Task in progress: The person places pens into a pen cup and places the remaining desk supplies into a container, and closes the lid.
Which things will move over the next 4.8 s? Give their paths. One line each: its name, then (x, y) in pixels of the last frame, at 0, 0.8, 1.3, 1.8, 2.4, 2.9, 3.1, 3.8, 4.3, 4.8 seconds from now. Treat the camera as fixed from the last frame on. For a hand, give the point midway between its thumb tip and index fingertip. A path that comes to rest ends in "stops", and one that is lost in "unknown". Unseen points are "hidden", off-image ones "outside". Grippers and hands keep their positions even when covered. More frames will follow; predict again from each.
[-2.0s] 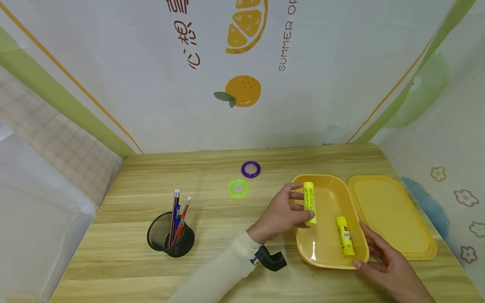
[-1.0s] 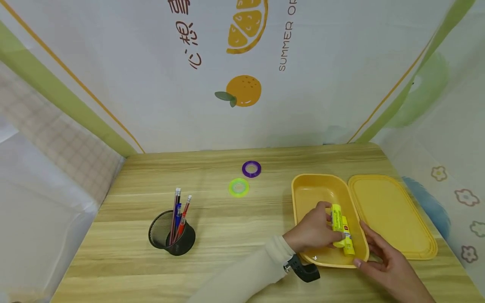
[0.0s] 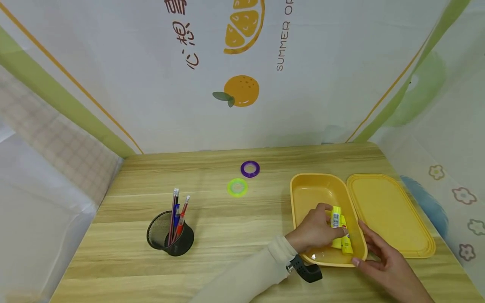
left hand: (337, 220) (329, 204) (297, 190) (264, 180) (244, 176) (235, 179) (233, 180) (233, 184) stops
right hand: (352, 239) (351, 239) (351, 238) (351, 239) (350, 238) (351, 238) (351, 239) (354, 227) (352, 218) (351, 217)

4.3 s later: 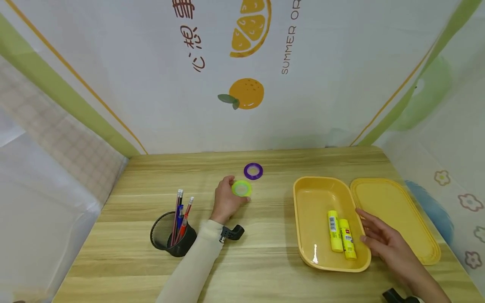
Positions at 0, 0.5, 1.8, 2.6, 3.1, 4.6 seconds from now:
green tape roll: (242, 189) (242, 188) (251, 186) (278, 182) (295, 184) (316, 193)
left hand: (238, 188) (238, 187) (249, 185) (276, 181) (296, 186) (316, 192)

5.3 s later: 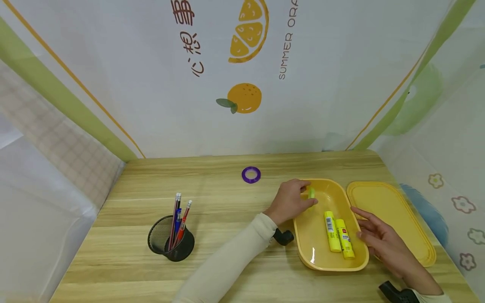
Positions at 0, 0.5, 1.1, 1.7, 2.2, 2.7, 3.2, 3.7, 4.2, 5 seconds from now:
green tape roll: (311, 194) (308, 194) (304, 207) stops
left hand: (311, 194) (308, 195) (294, 187) (268, 177) (253, 172) (250, 172) (249, 173) (249, 173) (248, 173) (256, 173)

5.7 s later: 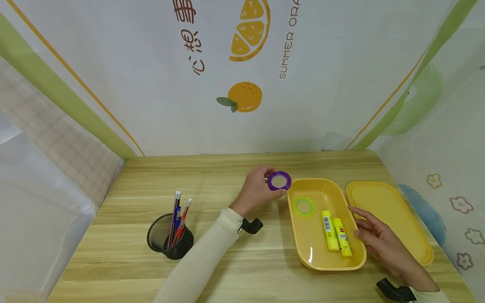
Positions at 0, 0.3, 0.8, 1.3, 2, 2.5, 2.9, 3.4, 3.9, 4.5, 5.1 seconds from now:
purple tape roll: (279, 181) (289, 188) (306, 199) (317, 212) (316, 221) (308, 230) stops
left hand: (276, 181) (288, 187) (304, 197) (315, 210) (315, 220) (315, 219) (317, 215) (313, 205) (299, 202) (289, 212) (291, 218)
right hand: (348, 218) (348, 218) (348, 218) (348, 218) (347, 217) (347, 217) (347, 217) (348, 217) (366, 214) (403, 218) (420, 219)

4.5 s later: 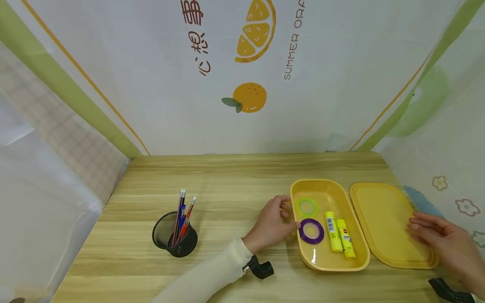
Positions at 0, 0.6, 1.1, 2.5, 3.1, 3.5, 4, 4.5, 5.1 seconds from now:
yellow container lid: (393, 225) (393, 225) (392, 225) hidden (394, 217) (393, 215) (391, 212) (382, 211) (366, 212)
left hand: (293, 212) (294, 218) (294, 218) (294, 219) (294, 218) (294, 218) (295, 208) (309, 198) (334, 200)
right hand: (408, 220) (426, 222) (428, 227) unknown

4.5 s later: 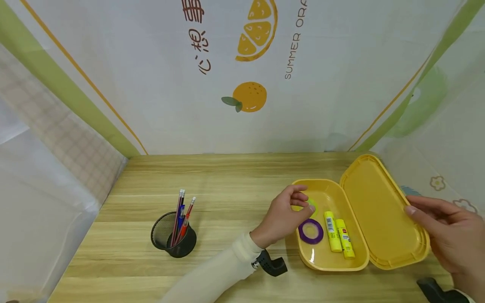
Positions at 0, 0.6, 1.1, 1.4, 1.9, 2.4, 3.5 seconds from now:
yellow container lid: (383, 212) (367, 213) (341, 202) (340, 204) (342, 209) (343, 217) (333, 223)
left hand: (309, 198) (335, 200) (335, 191) (330, 192) (325, 195) (315, 199) (298, 210)
right hand: (406, 200) (372, 204) (341, 211) (330, 213) (334, 208) (360, 209) (355, 216)

